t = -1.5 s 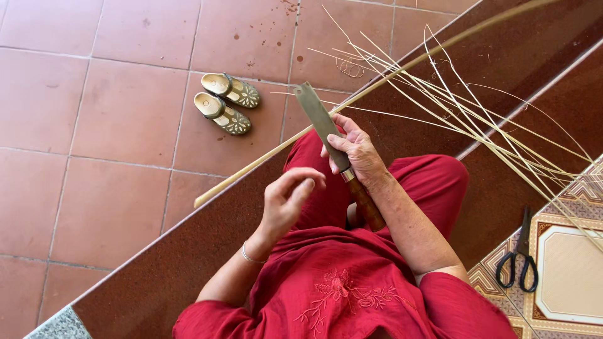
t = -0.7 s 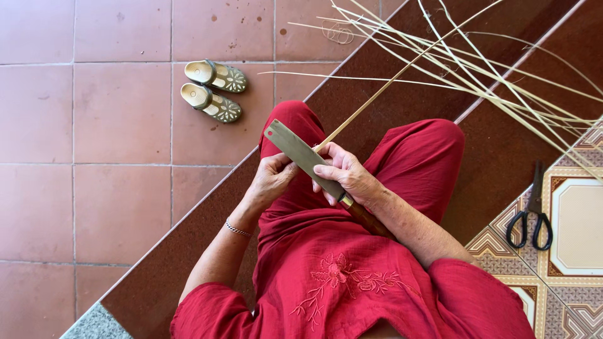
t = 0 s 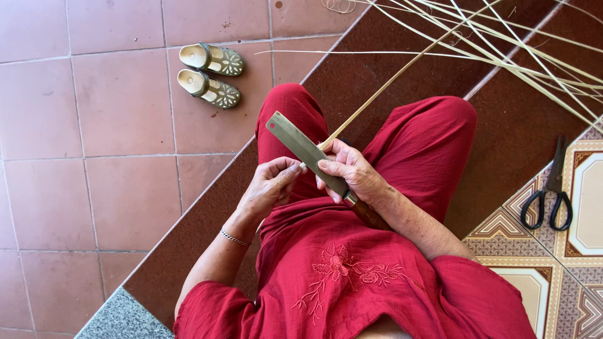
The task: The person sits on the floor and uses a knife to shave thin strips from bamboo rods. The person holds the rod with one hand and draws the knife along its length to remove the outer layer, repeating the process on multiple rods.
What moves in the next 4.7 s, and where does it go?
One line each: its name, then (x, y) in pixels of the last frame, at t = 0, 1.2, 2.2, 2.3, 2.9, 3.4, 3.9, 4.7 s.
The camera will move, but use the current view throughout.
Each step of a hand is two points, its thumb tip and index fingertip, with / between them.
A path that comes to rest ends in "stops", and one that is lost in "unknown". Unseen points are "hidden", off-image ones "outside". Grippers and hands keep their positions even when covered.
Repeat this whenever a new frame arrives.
wooden-handled knife: (329, 174) (349, 167) (396, 132) (394, 132) (395, 127) (368, 149) (381, 142) (366, 161)
long thin bamboo strip: (400, 73) (415, 77) (415, 79) (410, 80) (355, 110) (339, 124) (326, 135) (328, 144)
left hand: (296, 165)/(304, 171) (299, 170)/(303, 176) (260, 185)/(264, 191) (255, 186)/(259, 192) (261, 167)/(266, 161) (312, 136)/(308, 140) (307, 147)/(306, 150) (320, 152)/(311, 154)
right hand: (323, 162)/(317, 156) (341, 149)/(335, 146) (391, 107)/(389, 101) (392, 105)/(390, 99) (394, 98)/(394, 89) (360, 121)/(357, 114) (376, 114)/(371, 107) (360, 132)/(354, 126)

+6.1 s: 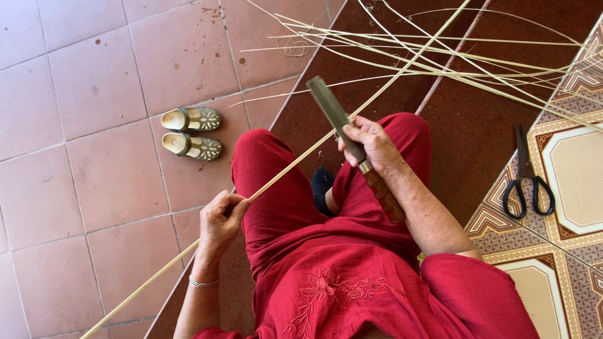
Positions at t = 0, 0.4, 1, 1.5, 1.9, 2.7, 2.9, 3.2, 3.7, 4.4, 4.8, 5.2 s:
wooden-handled knife: (356, 150) (328, 172) (343, 166) (360, 153) (341, 169) (367, 152) (367, 153) (382, 141) (347, 161) (350, 160) (361, 152) (384, 138)
long thin bamboo strip: (297, 162) (287, 168) (296, 165) (301, 162) (297, 161) (303, 159) (302, 158) (308, 152) (296, 154) (298, 154) (301, 152) (303, 151)
left hand: (248, 201)/(244, 203) (290, 173)/(285, 164) (287, 174)/(286, 174) (272, 185)/(271, 184) (296, 164)/(295, 161) (278, 180)/(279, 178) (270, 183)/(270, 181) (257, 186)/(259, 184) (310, 144)/(306, 145) (309, 147)/(304, 147) (301, 153)/(299, 154) (280, 166)/(279, 167)
right hand: (346, 126)/(341, 127) (317, 147)/(313, 143) (333, 144)/(322, 139) (353, 129)/(342, 125) (330, 145)/(320, 140) (358, 127)/(348, 125) (358, 128)/(347, 125) (372, 116)/(364, 114) (336, 136)/(329, 131) (339, 136)/(335, 127) (350, 129)/(346, 120) (376, 111)/(374, 100)

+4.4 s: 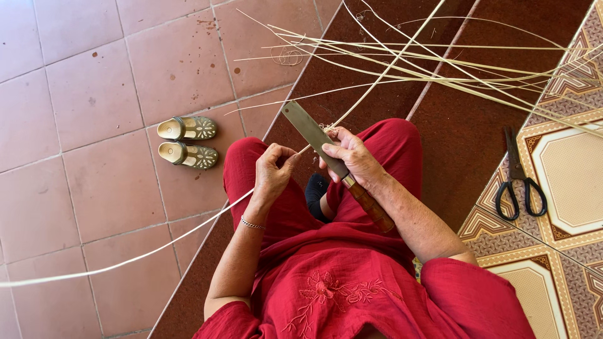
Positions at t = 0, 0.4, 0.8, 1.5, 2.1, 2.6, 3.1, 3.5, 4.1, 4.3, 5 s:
wooden-handled knife: (338, 168) (348, 160) (370, 145) (344, 163) (370, 147) (372, 140) (369, 142) (380, 134) (477, 74) (385, 129) (339, 148)
long thin bamboo strip: (287, 163) (291, 161) (292, 160) (290, 162) (297, 160) (296, 157) (285, 161) (268, 176) (251, 172) (257, 163) (277, 161)
left hand: (298, 155)/(294, 156) (291, 162)/(289, 163) (270, 175)/(270, 175) (310, 147)/(309, 146) (292, 164)/(291, 163) (287, 166)/(293, 160) (296, 154)/(298, 150) (286, 162)/(287, 159) (266, 151)/(266, 143) (274, 142)/(276, 139) (281, 151)/(283, 152)
right hand: (327, 145)/(322, 136) (337, 138)/(333, 129) (361, 120)/(359, 110) (335, 138)/(331, 128) (361, 123)/(356, 121) (366, 115)/(362, 112) (359, 116)/(355, 113) (378, 102)/(374, 101) (485, 40)/(471, 19) (384, 106)/(371, 83) (328, 126)/(319, 115)

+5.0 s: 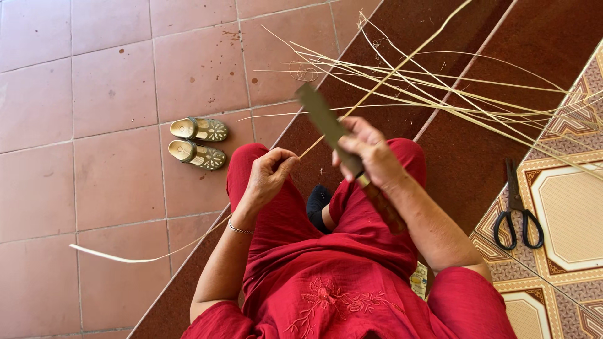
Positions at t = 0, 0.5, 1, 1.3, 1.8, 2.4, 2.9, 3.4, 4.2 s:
wooden-handled knife: (351, 160) (345, 167) (353, 155) (334, 176) (377, 143) (353, 165) (368, 150) (374, 145) (357, 159)
long thin bamboo strip: (290, 167) (292, 167) (288, 171) (290, 163) (265, 188) (269, 189) (267, 187) (261, 194) (247, 200)
left hand: (294, 159)/(296, 159) (299, 161)/(302, 160) (294, 165)/(297, 160) (304, 157)/(307, 151) (294, 164)/(297, 166) (315, 146)/(318, 145) (309, 152)/(311, 151) (302, 157)/(305, 157) (321, 139)/(323, 138)
right hand: (343, 138)/(336, 128) (334, 145)/(329, 135) (346, 130)/(343, 119) (324, 152)/(319, 144) (374, 115)/(369, 106) (343, 142)/(337, 129) (363, 125)/(359, 112) (373, 117)/(367, 104) (347, 133)/(342, 123)

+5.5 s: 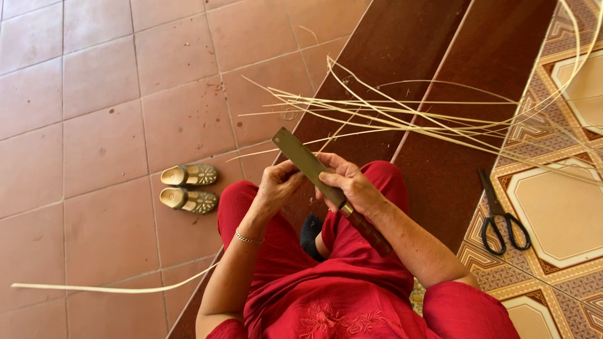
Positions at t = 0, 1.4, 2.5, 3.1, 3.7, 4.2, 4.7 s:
wooden-handled knife: (333, 193) (332, 205) (377, 162) (335, 204) (362, 176) (337, 205) (368, 169)
long thin bamboo strip: (238, 240) (304, 186) (318, 169) (333, 158) (336, 161) (324, 164) (333, 159)
left hand: (304, 172)/(310, 165) (303, 187)/(306, 182) (293, 194)/(293, 190) (303, 188)/(308, 182) (288, 205)/(294, 205) (298, 196)/(298, 193) (277, 210)/(282, 212)
right hand: (323, 172)/(310, 155) (323, 186)/(318, 177) (374, 137)/(366, 126) (324, 185)/(318, 178) (356, 154)/(352, 148) (327, 186)/(318, 177) (364, 146)/(357, 137)

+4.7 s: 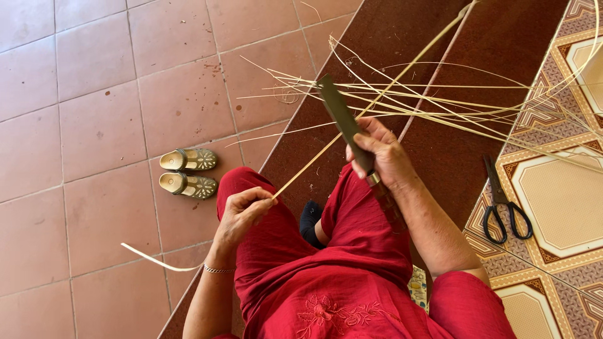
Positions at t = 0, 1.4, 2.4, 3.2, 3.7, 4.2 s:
wooden-handled knife: (363, 158) (328, 192) (338, 187) (337, 181) (355, 149) (323, 190)
long thin bamboo strip: (327, 147) (341, 132) (344, 127) (328, 131) (323, 126) (331, 126)
left hand: (269, 200)/(274, 201) (298, 177)/(302, 171) (290, 181)/(294, 181) (292, 177)/(297, 173) (279, 190)/(282, 189) (289, 185)/(294, 181)
right hand: (359, 134)/(352, 125) (318, 175)/(312, 167) (328, 168)/(319, 156) (326, 160)/(314, 147) (350, 125)/(337, 112) (313, 174)/(306, 168)

